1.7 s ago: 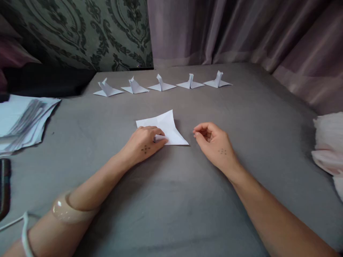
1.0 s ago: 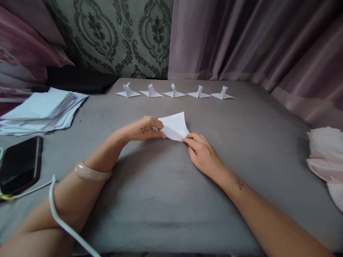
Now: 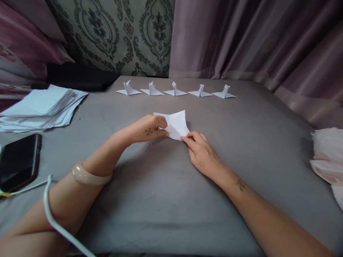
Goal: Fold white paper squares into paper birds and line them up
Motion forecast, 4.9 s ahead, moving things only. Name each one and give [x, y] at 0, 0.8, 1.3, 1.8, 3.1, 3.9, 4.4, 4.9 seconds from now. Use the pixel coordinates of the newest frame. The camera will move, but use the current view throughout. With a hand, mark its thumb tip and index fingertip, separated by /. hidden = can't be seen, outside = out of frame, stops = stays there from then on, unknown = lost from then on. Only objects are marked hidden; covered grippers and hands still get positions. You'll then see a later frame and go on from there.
white paper square: [173, 125] [173, 125] [180, 125] stops
left hand: [169, 134]/[161, 136] [172, 138]/[171, 138] [176, 131]/[180, 135] [175, 128]/[179, 123] [170, 143]/[175, 144] [172, 144]/[181, 141] stops
right hand: [192, 145]/[179, 140] [192, 146]/[179, 139] [191, 145]/[179, 138] [191, 146]/[177, 138] [190, 144]/[181, 141] [193, 137]/[194, 143] [192, 135]/[192, 140] [192, 137]/[193, 137]

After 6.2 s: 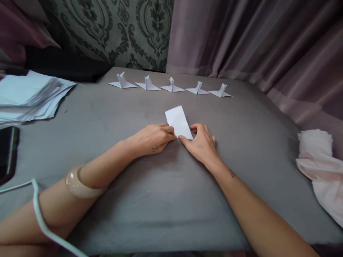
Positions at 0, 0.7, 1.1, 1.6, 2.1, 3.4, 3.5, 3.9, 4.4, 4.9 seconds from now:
left hand: [170, 139]/[176, 142] [157, 124]/[166, 125] [169, 131]/[175, 121] [171, 138]/[172, 141] [172, 138]/[170, 141] [180, 132]/[175, 137] stops
right hand: [181, 136]/[190, 129] [187, 135]/[188, 132] [193, 131]/[186, 133] [187, 142]/[189, 131] [190, 142]/[188, 139] [193, 138]/[191, 139] [194, 137]/[192, 139] [193, 136]/[193, 139] [193, 136]/[193, 140] [199, 137]/[198, 138]

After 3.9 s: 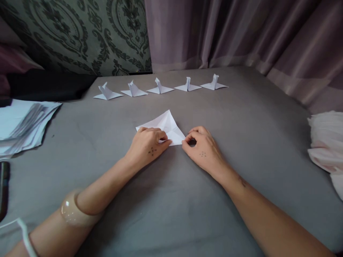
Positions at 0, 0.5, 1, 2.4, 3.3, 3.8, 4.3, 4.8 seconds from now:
left hand: [170, 141]/[165, 145] [169, 140]/[165, 143] [169, 140]/[165, 142] [166, 139]/[162, 141] [153, 139]/[155, 142] [154, 134]/[159, 135] [164, 137]/[159, 131] [164, 145]/[168, 146]
right hand: [186, 141]/[186, 144] [186, 141]/[187, 145] [192, 141]/[192, 142] [182, 151]/[167, 149] [183, 152]/[166, 147] stops

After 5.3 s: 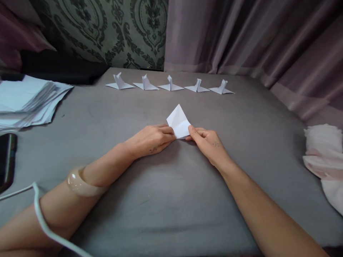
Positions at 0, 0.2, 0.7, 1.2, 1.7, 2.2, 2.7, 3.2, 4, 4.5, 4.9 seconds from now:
left hand: [173, 141]/[177, 143] [173, 142]/[177, 144] [172, 142]/[178, 144] [170, 140]/[179, 140] [174, 143]/[184, 140] [166, 141]/[177, 144] [167, 140]/[175, 143] [168, 134]/[170, 137] [175, 133]/[171, 137] [177, 134]/[172, 133] [177, 134]/[173, 134]
right hand: [189, 128]/[185, 140] [189, 130]/[186, 140] [190, 135]/[191, 141] [193, 136]/[195, 140] [195, 131]/[193, 129] [181, 137]/[183, 135] [192, 131]/[195, 128] [198, 133]/[188, 134] [193, 139]/[194, 142] [199, 139]/[199, 139] [195, 134]/[191, 132]

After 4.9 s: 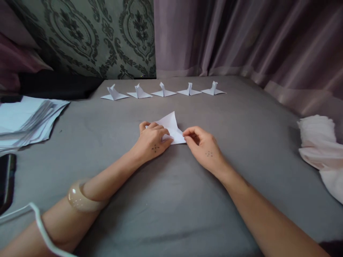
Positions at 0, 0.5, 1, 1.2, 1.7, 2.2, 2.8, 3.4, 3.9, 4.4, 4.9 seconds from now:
left hand: [171, 139]/[168, 139] [160, 144]/[159, 137] [164, 139]/[159, 139] [159, 140]/[160, 139] [168, 146]/[162, 142] [162, 140]/[165, 140] [170, 139]/[168, 138] [166, 148]/[169, 150] [166, 149]/[170, 150] [165, 149]/[173, 149] [171, 152]/[176, 146]
right hand: [188, 136]/[184, 135] [185, 144]/[175, 144] [185, 144]/[173, 143] [185, 145]/[173, 143] [185, 145]/[174, 143] [186, 146]/[173, 143] [185, 145]/[172, 143] [181, 143]/[177, 146] [181, 138]/[180, 143] [184, 141]/[186, 145] [188, 141]/[190, 146]

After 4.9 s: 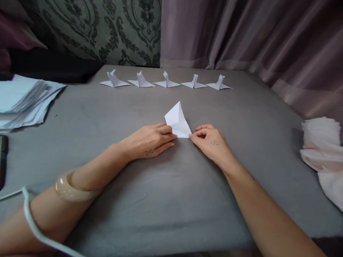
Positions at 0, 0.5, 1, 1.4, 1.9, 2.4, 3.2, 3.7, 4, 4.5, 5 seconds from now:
white paper square: [177, 121] [180, 122] [180, 122] [176, 122] [176, 123] [172, 120] [184, 123] [187, 121] stops
left hand: [173, 144]/[178, 140] [176, 145]/[183, 141] [183, 147]/[189, 140] [157, 120]/[169, 110] [164, 126]/[172, 124] [164, 106]/[161, 105] [171, 111]/[166, 104] [176, 122]/[176, 115] [176, 122]/[175, 118] [178, 125]/[177, 121] [177, 124]/[177, 124]
right hand: [190, 135]/[192, 141] [202, 129]/[202, 134] [196, 128]/[195, 130] [184, 133]/[183, 128] [184, 139]/[177, 127] [205, 118]/[203, 119] [197, 124]/[195, 118] [199, 124]/[196, 115] [201, 124]/[197, 120] [198, 124]/[194, 121] [198, 124]/[194, 121]

